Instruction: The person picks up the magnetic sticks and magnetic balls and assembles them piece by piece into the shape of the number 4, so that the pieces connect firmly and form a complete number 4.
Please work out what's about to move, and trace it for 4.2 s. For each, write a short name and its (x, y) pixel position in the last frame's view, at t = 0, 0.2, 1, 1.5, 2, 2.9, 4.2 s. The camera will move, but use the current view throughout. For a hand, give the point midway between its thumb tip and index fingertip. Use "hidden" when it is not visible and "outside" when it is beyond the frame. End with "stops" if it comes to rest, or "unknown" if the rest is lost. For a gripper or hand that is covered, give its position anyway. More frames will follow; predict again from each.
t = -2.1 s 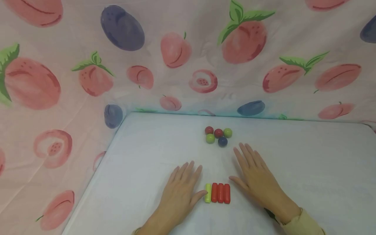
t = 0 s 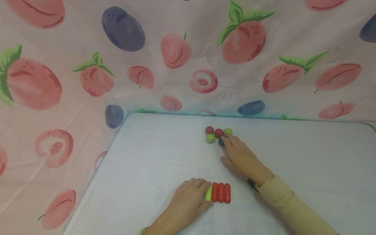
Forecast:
yellow-green magnetic stick: (209, 193) (209, 193) (209, 194) (206, 195) (204, 192) (203, 188) (203, 168)
dark blue magnetic ball: (222, 142) (222, 142) (222, 144) (222, 147) (223, 148) (225, 152) (225, 157)
left hand: (212, 194) (212, 195) (210, 196) (208, 196) (203, 194) (203, 190) (202, 170)
right hand: (222, 148) (222, 147) (223, 146) (222, 147) (223, 149) (224, 154) (226, 160)

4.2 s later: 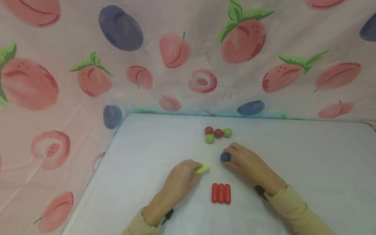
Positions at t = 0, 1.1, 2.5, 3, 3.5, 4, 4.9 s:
yellow-green magnetic stick: (202, 169) (208, 164) (211, 164) stops
left hand: (202, 171) (207, 166) (209, 164) (209, 162) (208, 152) (209, 145) (210, 138)

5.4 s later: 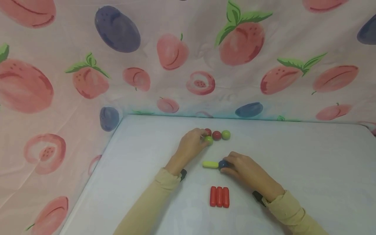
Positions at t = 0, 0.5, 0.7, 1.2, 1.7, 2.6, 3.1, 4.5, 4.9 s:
green magnetic ball: (209, 140) (208, 141) (208, 141) (207, 142) (205, 145) (198, 155) (196, 160) (197, 163) (197, 163)
left hand: (210, 139) (210, 140) (210, 141) (209, 142) (207, 145) (199, 154) (198, 160) (200, 163) (200, 163)

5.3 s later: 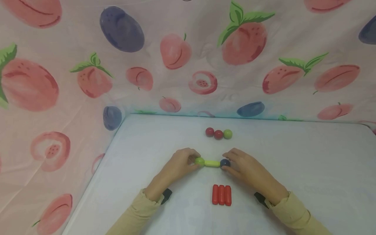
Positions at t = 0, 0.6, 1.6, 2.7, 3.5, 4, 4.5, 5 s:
red magnetic stick: (215, 195) (215, 195) (215, 195) (215, 195) (213, 189) (214, 181) (213, 175) (213, 167)
right hand: (224, 164) (218, 173) (213, 190) (212, 197) (212, 192) (212, 183) (211, 177) (211, 169)

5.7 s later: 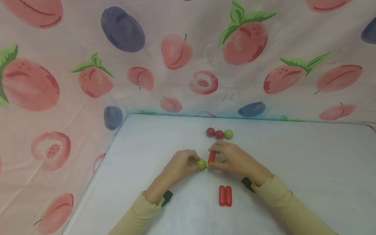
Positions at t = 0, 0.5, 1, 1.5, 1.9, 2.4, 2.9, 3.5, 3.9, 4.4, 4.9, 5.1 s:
red magnetic stick: (211, 157) (209, 152) (206, 150) (205, 150) (204, 151) stops
right hand: (210, 160) (208, 154) (206, 151) (203, 151) (203, 153) (201, 153) (201, 153) (201, 153) (201, 153) (203, 152) (209, 155) (212, 157)

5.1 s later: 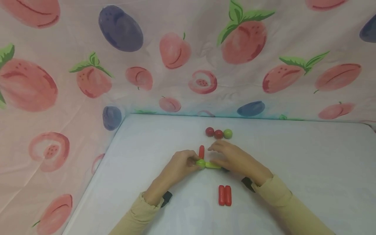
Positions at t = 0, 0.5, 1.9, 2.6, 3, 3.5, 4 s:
red magnetic stick: (222, 195) (222, 195) (222, 195) (221, 196) (221, 196) (220, 190) (221, 181)
right hand: (211, 157) (215, 167) (220, 192) (220, 198) (220, 197) (219, 192) (220, 182)

